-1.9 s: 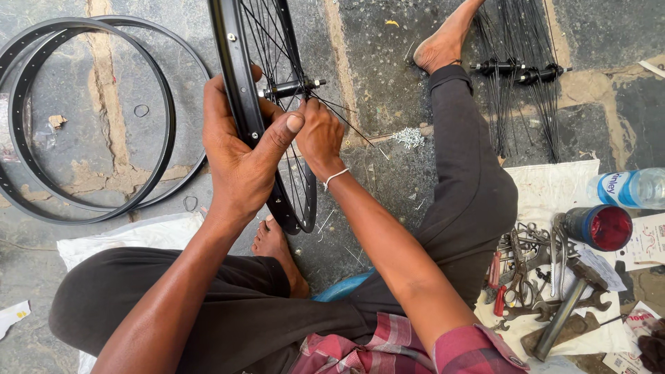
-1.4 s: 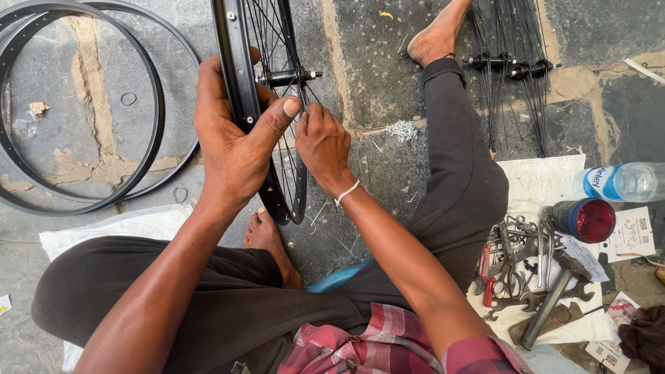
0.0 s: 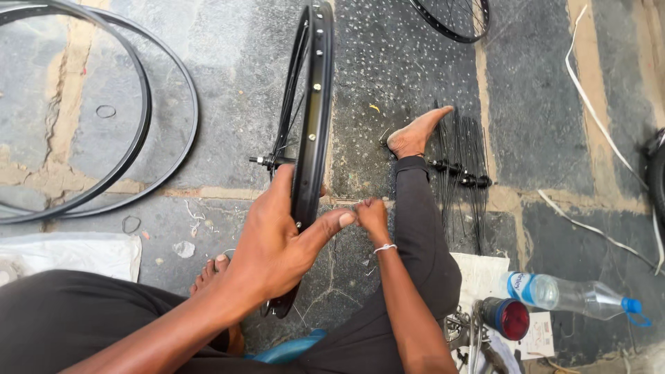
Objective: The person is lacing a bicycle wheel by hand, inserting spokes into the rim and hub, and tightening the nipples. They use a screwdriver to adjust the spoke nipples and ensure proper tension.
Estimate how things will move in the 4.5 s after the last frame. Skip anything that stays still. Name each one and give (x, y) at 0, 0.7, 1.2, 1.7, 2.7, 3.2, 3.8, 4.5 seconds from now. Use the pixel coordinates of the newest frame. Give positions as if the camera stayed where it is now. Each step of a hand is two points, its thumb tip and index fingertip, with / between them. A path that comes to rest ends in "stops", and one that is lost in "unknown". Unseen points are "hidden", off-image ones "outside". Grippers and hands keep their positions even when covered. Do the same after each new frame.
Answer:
black spoked bicycle wheel: (301, 161) (285, 175) (268, 186) (292, 169) (303, 162) (305, 151) (286, 161) (289, 167)
left hand: (350, 211)/(319, 177) (353, 212)/(321, 175) (288, 171)/(279, 182) (278, 166)/(276, 131) (277, 133)/(261, 90) (323, 184)/(301, 152) (315, 202)/(286, 196) (336, 205)/(305, 197)
right hand: (357, 201)/(362, 203) (320, 181)/(305, 146) (327, 166)/(319, 157) (289, 176)/(267, 161) (315, 183)/(307, 142) (297, 160)/(305, 139) (359, 222)/(362, 212) (366, 176)/(364, 175)

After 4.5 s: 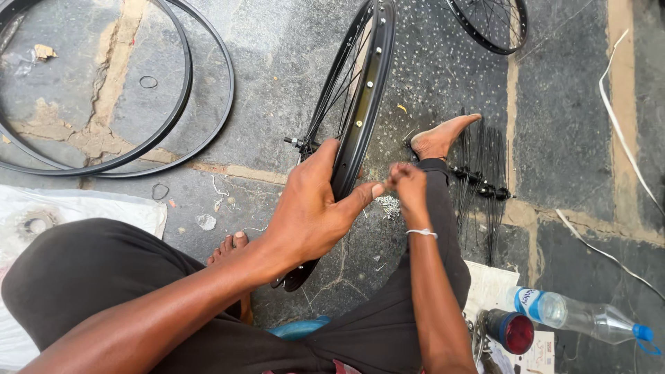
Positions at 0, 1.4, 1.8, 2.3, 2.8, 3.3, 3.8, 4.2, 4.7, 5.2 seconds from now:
black spoked bicycle wheel: (338, 143) (322, 153) (332, 156) (334, 156) (326, 125) (315, 121) (326, 125) (339, 152) (337, 150) (329, 155)
left hand: (381, 185)/(349, 175) (323, 152)/(320, 116) (330, 153)/(330, 121) (334, 150)/(332, 117) (346, 173)/(326, 132) (349, 178)/(323, 143) (359, 182)/(340, 153) (359, 203)/(336, 184) (374, 200)/(350, 171) (378, 202)/(355, 164)
right hand: (394, 169)/(391, 168) (325, 167)/(317, 138) (333, 148)/(309, 136) (331, 174)/(322, 138) (334, 174)/(325, 159) (315, 145)/(317, 154) (331, 169)/(344, 148) (379, 222)/(387, 228) (390, 160)/(386, 158) (357, 163)/(346, 117)

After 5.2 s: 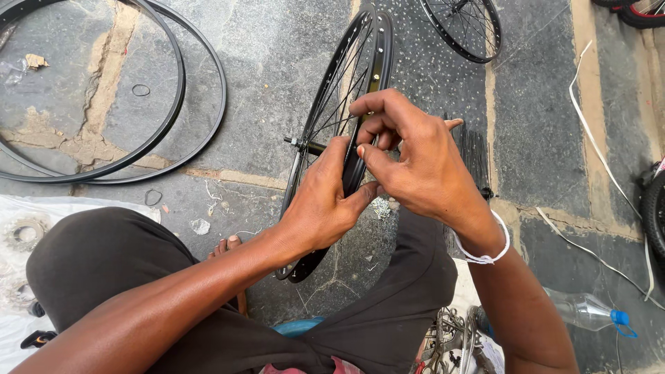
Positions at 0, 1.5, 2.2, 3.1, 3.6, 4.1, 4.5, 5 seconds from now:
black spoked bicycle wheel: (335, 145) (344, 146) (333, 126) (338, 139) (341, 146) (333, 150) (327, 153) (327, 156)
left hand: (380, 188)/(358, 154) (333, 139)/(333, 119) (344, 149)/(320, 125) (354, 182)/(328, 175) (378, 187)/(352, 170) (384, 190)/(357, 168) (384, 189)/(358, 169) (384, 187)/(362, 160)
right hand: (363, 149)/(354, 108) (332, 159)/(313, 137) (326, 149)/(329, 132) (367, 221)/(371, 218) (369, 214)/(374, 217) (379, 158)/(374, 134) (362, 163)/(359, 133) (364, 165)/(363, 137)

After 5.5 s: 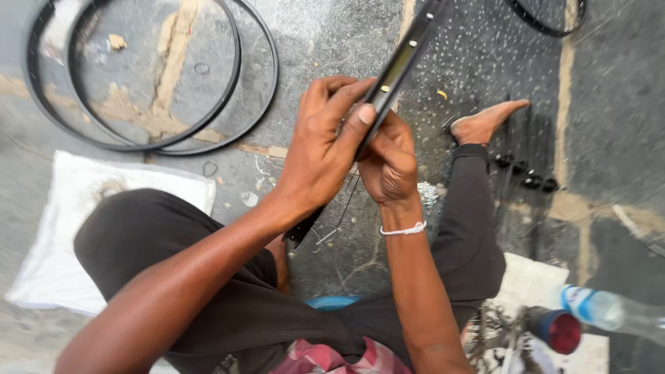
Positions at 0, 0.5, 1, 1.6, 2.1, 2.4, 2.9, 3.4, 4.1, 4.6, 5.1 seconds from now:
black spoked bicycle wheel: (369, 114) (382, 123) (381, 124) (389, 111) (388, 116) (394, 120) (370, 96) (355, 103) (365, 97) (374, 123) (385, 114)
left hand: (368, 112)/(370, 83) (364, 100)/(367, 71) (355, 103)/(358, 76) (379, 83)/(393, 64) (407, 95)/(403, 76) (403, 103)/(401, 81) (375, 129)/(350, 108) (395, 145)/(369, 115) (401, 139)/(380, 113) (381, 153)/(370, 125) (403, 157)/(384, 137)
right hand: (378, 128)/(362, 110) (376, 101)/(348, 107) (364, 117)/(346, 99) (392, 105)/(381, 103) (397, 113)/(388, 93) (403, 117)/(393, 87) (364, 151)/(356, 148) (354, 131)/(359, 143) (362, 137)/(371, 140) (390, 177)/(395, 172) (423, 214)/(429, 215)

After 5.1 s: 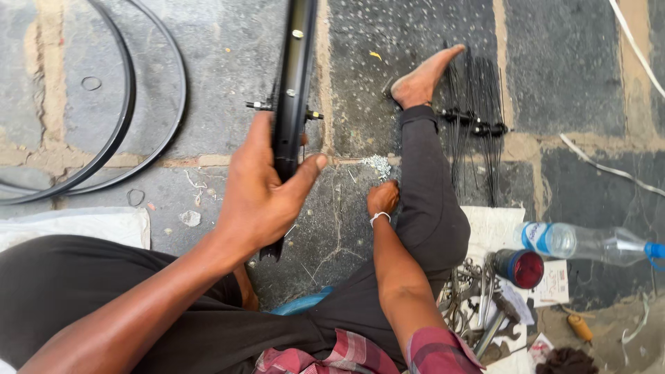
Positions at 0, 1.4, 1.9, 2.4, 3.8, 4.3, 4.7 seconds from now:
black spoked bicycle wheel: (289, 112) (267, 115) (273, 118) (290, 121) (284, 124) (284, 124) (293, 124)
left hand: (322, 157)/(295, 139) (314, 129)/(298, 127) (260, 117)/(260, 80) (257, 107)/(267, 80) (320, 149)/(282, 143) (325, 152)/(293, 139) (340, 162)/(304, 153)
right hand: (378, 186)/(384, 186) (315, 116)/(324, 95) (283, 112)/(257, 105) (278, 115)/(259, 106) (369, 176)/(380, 172) (376, 181)/(382, 186) (375, 182)/(381, 185)

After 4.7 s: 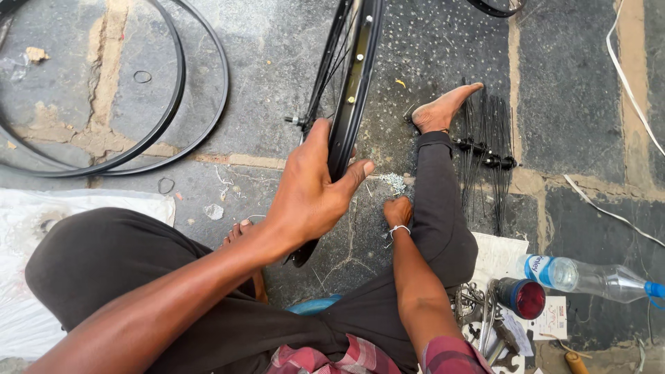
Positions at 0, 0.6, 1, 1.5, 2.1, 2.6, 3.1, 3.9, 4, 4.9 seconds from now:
black spoked bicycle wheel: (335, 125) (330, 132) (333, 133) (327, 128) (341, 129) (333, 130) (331, 124) (321, 167) (318, 169) (315, 155)
left hand: (373, 165)/(341, 152) (384, 170)/(356, 143) (384, 173)/(358, 147) (332, 133)/(331, 142) (296, 139)/(297, 110) (288, 137)/(287, 111) (293, 136)/(290, 110) (302, 186)/(302, 151) (307, 179)/(306, 150) (324, 216)/(287, 178)
right hand: (389, 200)/(395, 204) (371, 145)/(373, 111) (365, 149)/(357, 120) (360, 130)/(358, 119) (283, 168)/(273, 139) (291, 147)/(270, 136) (304, 128)/(281, 146) (327, 161)/(308, 164) (323, 166)/(306, 168) (332, 173)/(331, 172)

